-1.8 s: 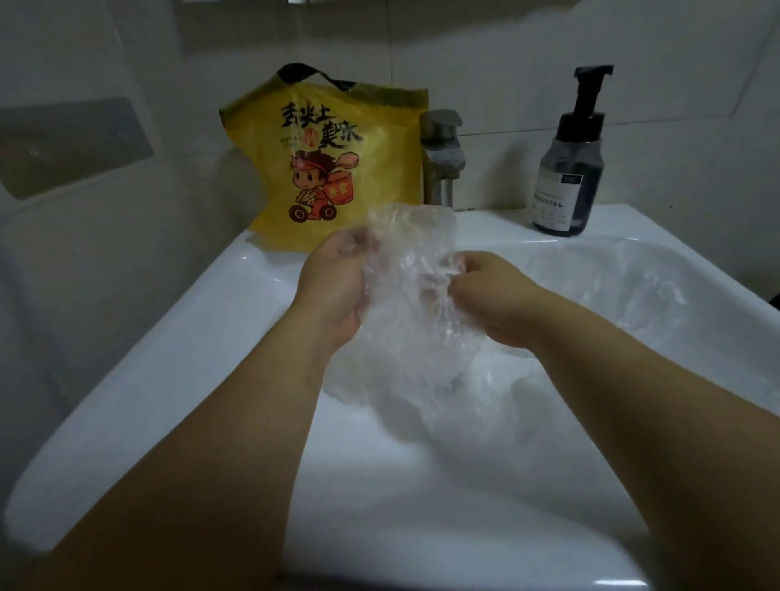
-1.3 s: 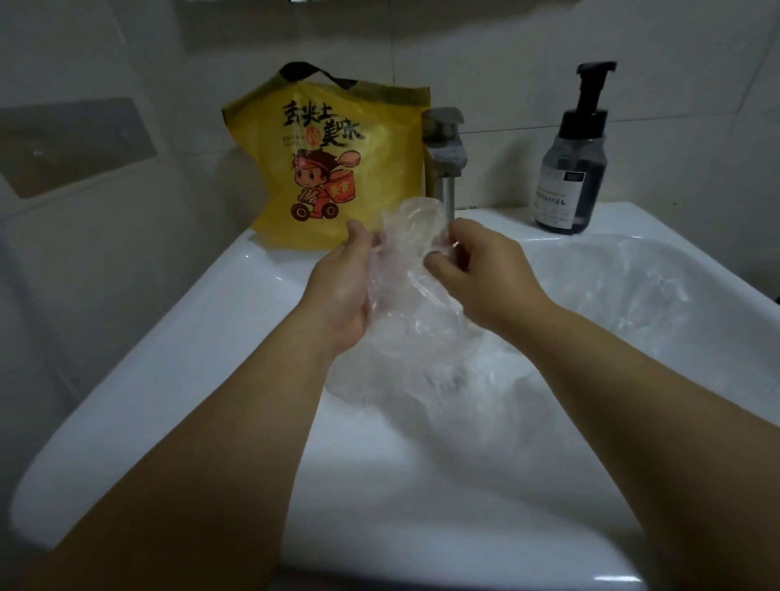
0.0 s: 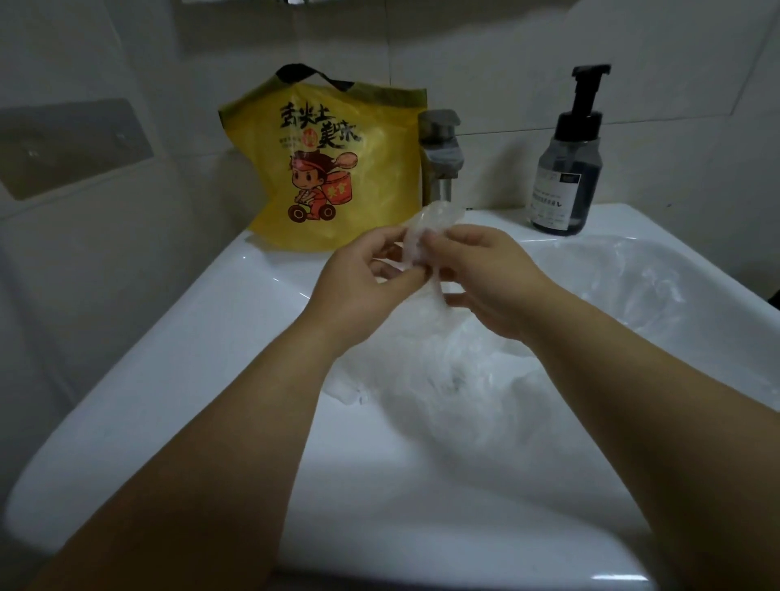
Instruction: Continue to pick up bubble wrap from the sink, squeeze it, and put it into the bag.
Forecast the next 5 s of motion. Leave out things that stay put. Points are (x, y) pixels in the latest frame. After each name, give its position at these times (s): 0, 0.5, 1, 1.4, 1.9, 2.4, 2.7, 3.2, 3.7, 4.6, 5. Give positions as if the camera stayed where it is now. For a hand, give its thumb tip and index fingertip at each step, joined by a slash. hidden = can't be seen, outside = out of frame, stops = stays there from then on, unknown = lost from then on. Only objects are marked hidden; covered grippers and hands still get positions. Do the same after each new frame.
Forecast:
clear crumpled plastic wrap: (427, 262) (420, 274) (396, 290) (412, 275) (418, 269) (426, 266) (408, 270) (416, 275) (430, 247) (441, 222) (444, 222)
left hand: (430, 262)/(419, 233) (397, 238)/(408, 256) (354, 199)/(370, 218) (389, 251)/(392, 250) (379, 249)/(382, 249) (371, 233)/(335, 203) (357, 227)/(345, 187) (365, 254)/(355, 262) (343, 227)/(333, 225) (435, 301)/(429, 291) (442, 300)/(441, 289)
right hand: (420, 231)/(404, 249) (389, 277)/(429, 204) (415, 247)/(407, 260) (456, 187)/(425, 224) (450, 224)/(467, 204) (482, 203)/(470, 193) (449, 229)/(440, 200) (461, 241)/(457, 238) (486, 189)/(492, 208) (437, 220)/(435, 209) (420, 230)/(391, 250)

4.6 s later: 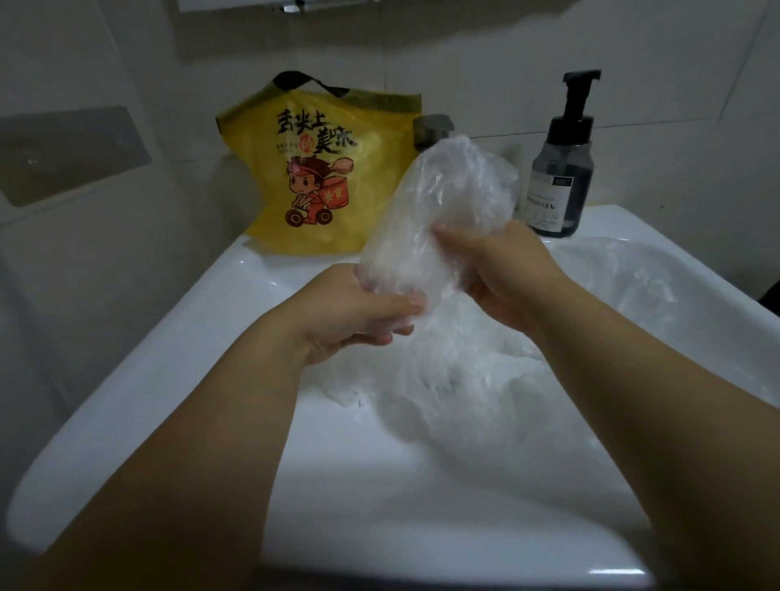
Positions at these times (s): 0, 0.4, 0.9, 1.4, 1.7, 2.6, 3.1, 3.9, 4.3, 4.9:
clear crumpled plastic wrap: (436, 225) (438, 225) (391, 209) (379, 223) (366, 236) (376, 262) (413, 268) (419, 262) (419, 259) (419, 289)
left hand: (431, 303)/(425, 293) (438, 302)/(436, 291) (406, 257)/(407, 250) (389, 227)/(404, 235) (377, 214)/(396, 220) (382, 276)/(385, 263) (405, 291)/(427, 263) (411, 266)/(415, 253) (387, 269)/(404, 250) (407, 259)/(399, 276)
right hand: (432, 223)/(430, 212) (415, 233)/(388, 253) (395, 261)/(393, 282) (378, 267)/(363, 294) (385, 296)/(382, 306) (377, 286)/(386, 289) (403, 251)/(407, 259) (423, 236)/(409, 246) (437, 261)/(426, 250) (413, 255)/(431, 270)

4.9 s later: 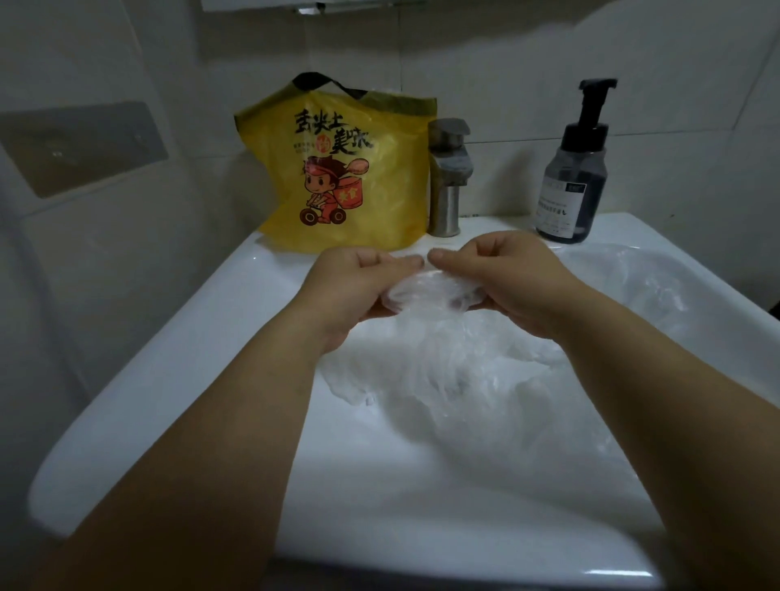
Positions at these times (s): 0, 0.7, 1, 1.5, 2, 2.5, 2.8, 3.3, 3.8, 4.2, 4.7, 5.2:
clear crumpled plastic wrap: (433, 290) (429, 262) (431, 258) (437, 256) (448, 257) (444, 271) (442, 263) (434, 266) (428, 292) (435, 287) (418, 196) (380, 44)
left hand: (421, 260)/(412, 277) (406, 257)/(412, 252) (405, 249)/(406, 264) (425, 269)/(429, 273) (433, 270)/(441, 273) (412, 279)/(429, 269) (412, 274)/(428, 257) (413, 264)/(417, 257) (442, 294)/(439, 280) (429, 285)/(430, 288) (390, 189)/(395, 184) (325, 32)/(307, 14)
right hand: (428, 256)/(445, 272) (436, 262)/(434, 255) (444, 242)/(440, 250) (453, 214)/(436, 227) (447, 220)/(424, 246) (458, 275)/(443, 261) (458, 259)/(447, 248) (447, 267)/(447, 259) (426, 296)/(432, 305) (437, 283)/(429, 291) (441, 185)/(429, 196) (418, 23)/(412, 34)

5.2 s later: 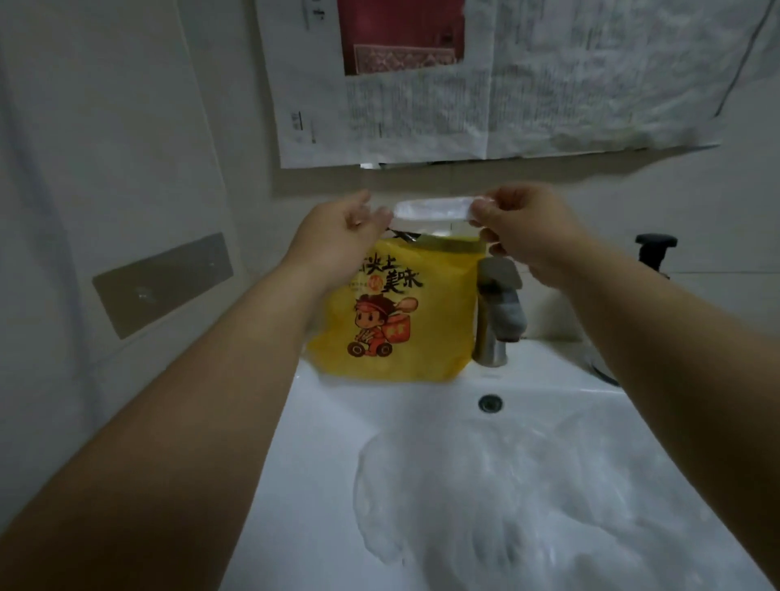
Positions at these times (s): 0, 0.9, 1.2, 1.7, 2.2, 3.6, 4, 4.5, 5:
clear crumpled plastic wrap: hidden hidden hidden (494, 539) (507, 454) (480, 466) (465, 467) (506, 485) (465, 522)
left hand: (387, 209)/(371, 185) (368, 218)/(372, 202) (377, 244)/(390, 234) (447, 479)/(446, 457) (466, 440)/(467, 432) (457, 413)/(503, 443) (410, 379)/(421, 385) (447, 471)/(426, 436) (441, 397)/(443, 423)
right hand: (472, 197)/(465, 200) (421, 203)/(424, 216) (447, 222)/(458, 237) outside/(486, 499) (530, 405)/(517, 427) (513, 394)/(492, 395) (479, 424)/(497, 447) (541, 405)/(560, 419) (475, 428)/(468, 446)

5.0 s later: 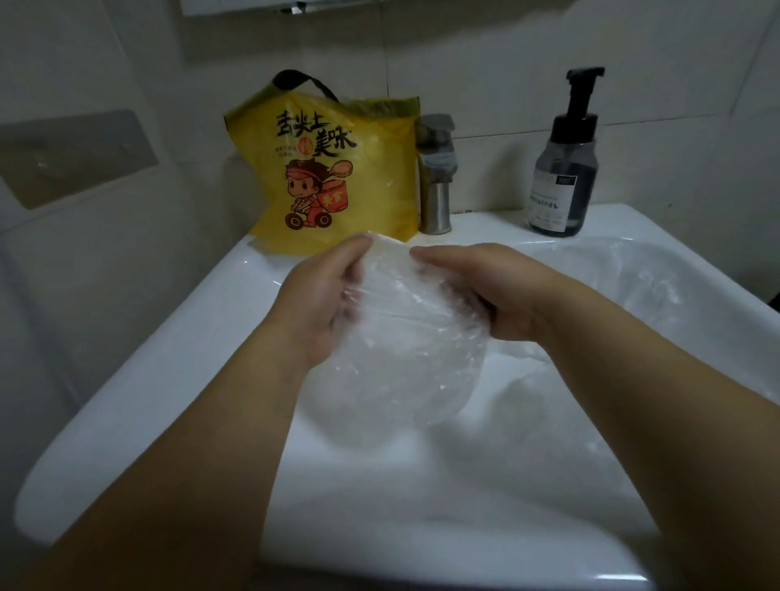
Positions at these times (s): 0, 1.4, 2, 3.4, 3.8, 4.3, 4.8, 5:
clear crumpled plastic wrap: (400, 335) (411, 269) (412, 272) (416, 278) (411, 256) (435, 213) (442, 261) (408, 293)
left hand: (375, 233)/(376, 254) (348, 220)/(387, 248) (358, 237)/(366, 239) (398, 278)/(368, 230) (419, 307)/(413, 283) (427, 305)/(428, 294) (436, 352)/(437, 340) (419, 284)/(422, 284)
right hand: (407, 255)/(404, 279) (438, 217)/(421, 220) (452, 215)/(474, 177) (449, 232)/(460, 196) (395, 259)/(404, 251) (372, 263)/(355, 287) (449, 201)/(415, 221) (406, 262)/(383, 269)

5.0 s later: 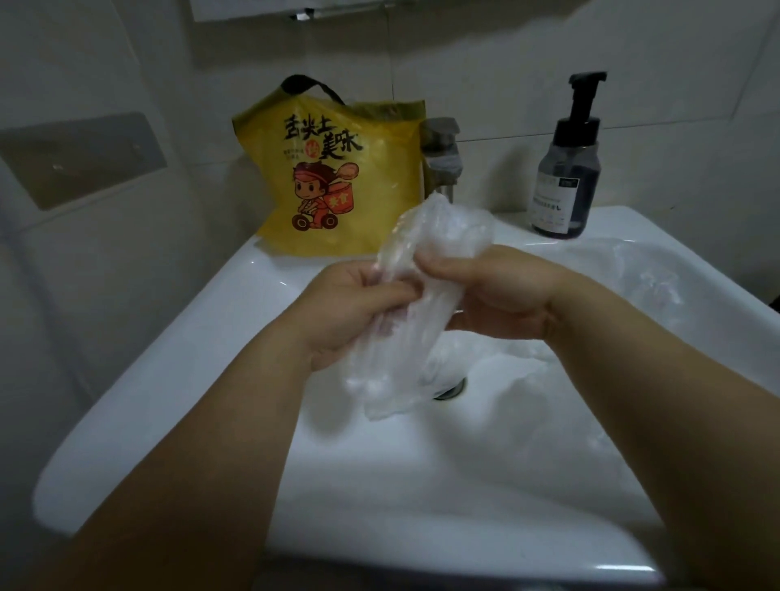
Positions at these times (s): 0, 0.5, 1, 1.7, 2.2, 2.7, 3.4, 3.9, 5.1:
clear crumpled plastic wrap: (414, 292) (397, 299) (381, 283) (430, 302) (406, 263) (411, 274) (424, 280) (416, 285) (409, 266)
left hand: (425, 284)/(428, 284) (397, 275)/(400, 272) (397, 292)/(388, 276) (390, 296)/(424, 277) (378, 242)/(388, 248) (388, 276)/(400, 270) (382, 280)/(399, 259) (378, 286)/(392, 273) (394, 263)/(392, 272)
right hand: (414, 262)/(390, 269) (420, 255)/(422, 211) (370, 302)/(381, 313) (394, 286)/(434, 229) (393, 268)/(392, 281) (403, 286)/(395, 282) (451, 274)/(439, 265) (452, 234)/(434, 266) (424, 261)/(433, 270)

